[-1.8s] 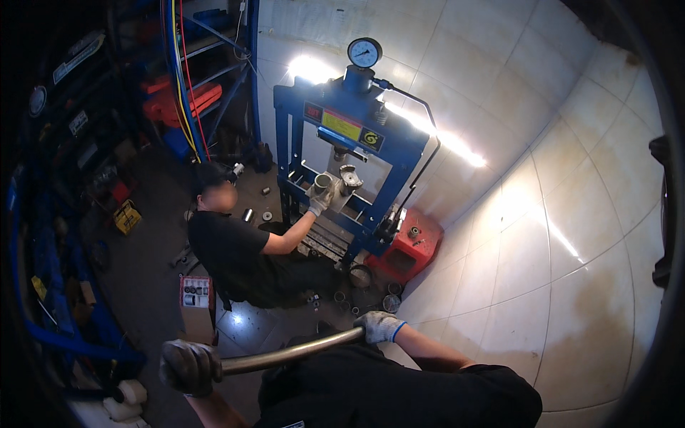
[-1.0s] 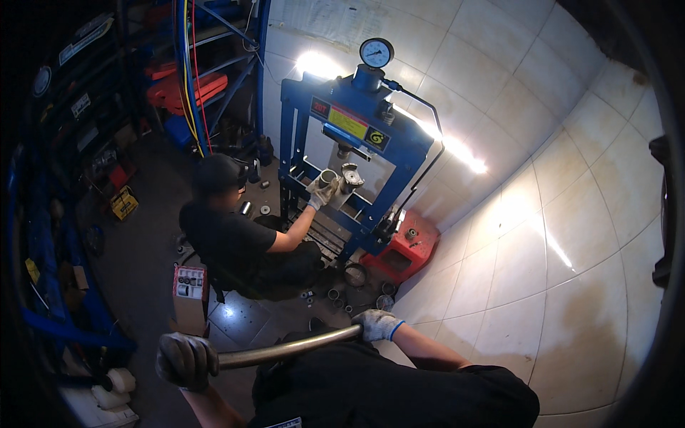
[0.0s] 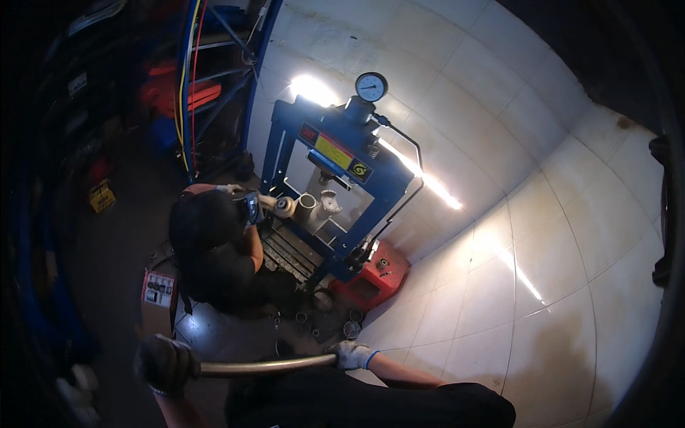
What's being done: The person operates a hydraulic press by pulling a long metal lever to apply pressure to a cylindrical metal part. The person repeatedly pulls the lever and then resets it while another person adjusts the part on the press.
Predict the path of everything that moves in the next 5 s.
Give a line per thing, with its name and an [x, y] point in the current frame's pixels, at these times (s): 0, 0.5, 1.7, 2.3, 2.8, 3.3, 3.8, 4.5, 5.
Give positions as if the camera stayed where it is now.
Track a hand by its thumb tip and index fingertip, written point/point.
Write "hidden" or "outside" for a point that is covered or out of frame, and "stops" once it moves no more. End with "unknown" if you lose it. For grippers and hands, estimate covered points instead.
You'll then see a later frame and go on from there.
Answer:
long metal lever bar: [265, 367] [264, 365] [283, 365] [286, 361] [382, 316] [352, 320] [346, 317] [333, 311] [328, 317]
left hand: [135, 356]/[160, 373] [141, 352]/[164, 367] [179, 339]/[201, 350] [247, 346]/[260, 330] [293, 371]/[293, 346] [280, 367]/[277, 352] [274, 361]/[269, 349] [272, 356]/[268, 346] [267, 357]/[264, 350]
right hand: [333, 364]/[329, 359] [336, 363]/[330, 355] [345, 369]/[338, 363] [333, 371]/[329, 360] [350, 342]/[355, 340] [338, 323]/[343, 330] [335, 314]/[337, 318] [323, 304]/[326, 310] [319, 320]/[318, 321]

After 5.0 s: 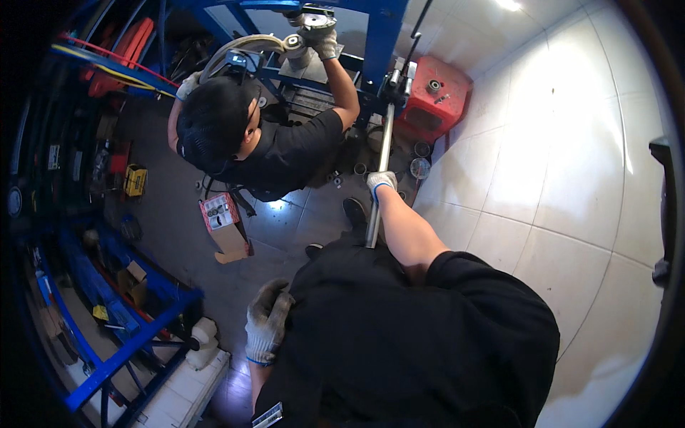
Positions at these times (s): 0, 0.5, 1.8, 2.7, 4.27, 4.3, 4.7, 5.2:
long metal lever bar: [382, 171] [388, 170] [391, 163] [378, 134] [371, 155] stops
left hand: [284, 297]/[284, 283] [288, 293]/[289, 281] [260, 294]/[255, 282] [264, 296]/[257, 282] [274, 294]/[272, 281] [274, 294]/[273, 281] [278, 294]/[275, 281] [279, 290]/[277, 277]
right hand: [373, 179]/[373, 179] [377, 169]/[383, 173] [379, 155]/[388, 161] [371, 131]/[364, 135] [348, 187]/[363, 190] [348, 186]/[362, 191] [355, 182]/[367, 189] [386, 177]/[379, 186]

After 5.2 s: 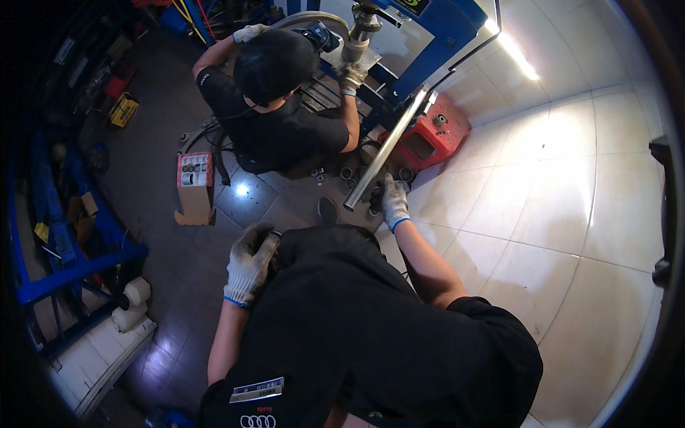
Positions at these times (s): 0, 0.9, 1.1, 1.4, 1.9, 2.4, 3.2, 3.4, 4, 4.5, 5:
right hand: [388, 174]/[377, 181] [382, 207]/[380, 212] [379, 212]/[380, 216] [374, 218]/[377, 220] [375, 223]/[377, 227] [376, 228]/[379, 227] [376, 226]/[378, 227] [376, 228]/[380, 230] [377, 187]/[366, 194] [378, 176]/[370, 182] [379, 188]/[371, 195]

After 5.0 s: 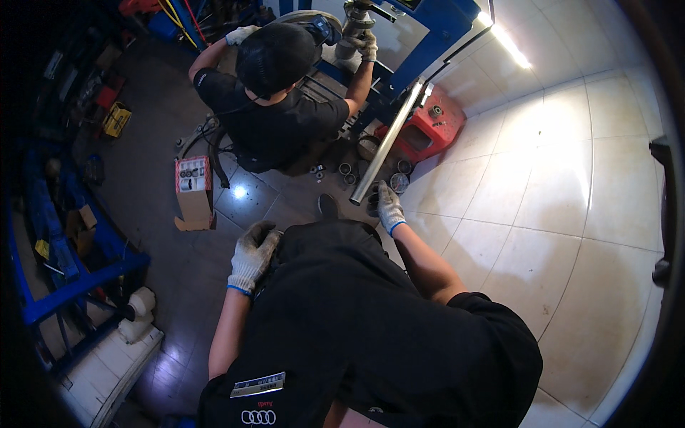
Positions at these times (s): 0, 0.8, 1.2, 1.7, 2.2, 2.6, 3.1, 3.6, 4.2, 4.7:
long metal lever bar: [389, 142] [389, 142] [388, 141] [409, 120] [382, 136] [419, 107] [394, 134] [393, 133] [409, 155] [451, 110]
left hand: [275, 235]/[273, 227] [279, 235]/[277, 226] [278, 235]/[276, 228] [281, 242]/[278, 235] [274, 247]/[270, 240] [279, 241]/[276, 234] [277, 247]/[273, 242] [281, 231]/[277, 227] stops
right hand: [381, 181]/[374, 189] [383, 181]/[368, 192] [373, 175]/[361, 184] [392, 144]/[385, 147] [334, 177]/[333, 184] [404, 124]/[398, 126] [362, 167]/[361, 174] [363, 147]/[361, 154] [384, 182]/[383, 188] [460, 114]/[452, 113]

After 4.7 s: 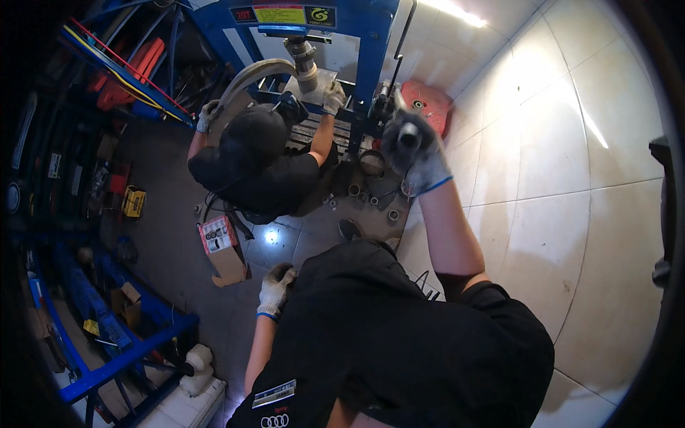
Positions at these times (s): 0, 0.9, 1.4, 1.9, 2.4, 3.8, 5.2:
long metal lever bar: [402, 110] [388, 165] [397, 117] [388, 150] [383, 158] [376, 184] [376, 181]
left hand: [291, 270]/[291, 266] [294, 294]/[291, 291] [283, 286]/[281, 283] [287, 304]/[285, 305] [285, 298]/[282, 295] stops
right hand: [409, 112]/[402, 114] [364, 222]/[377, 226] [396, 135]/[391, 139] [365, 217]/[374, 212] [353, 218]/[358, 226] [366, 204]/[367, 209] [360, 211]/[372, 212]

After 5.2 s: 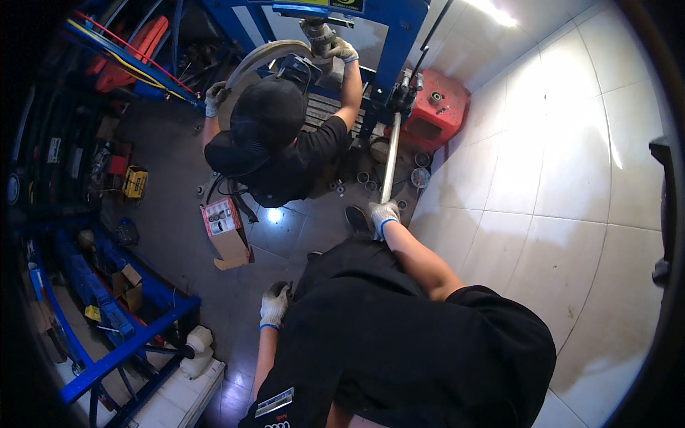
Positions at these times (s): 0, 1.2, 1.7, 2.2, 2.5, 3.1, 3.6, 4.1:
long metal lever bar: [390, 174] [395, 175] [393, 175] [394, 173] [395, 174] [392, 176] [404, 167] [399, 121]
right hand: [371, 204]/[383, 206] [382, 206]/[396, 203] [379, 200]/[385, 202] [394, 185]/[386, 192] [381, 191]/[383, 196] [376, 193]/[381, 197] [389, 191]/[391, 195] [390, 131]/[384, 136]

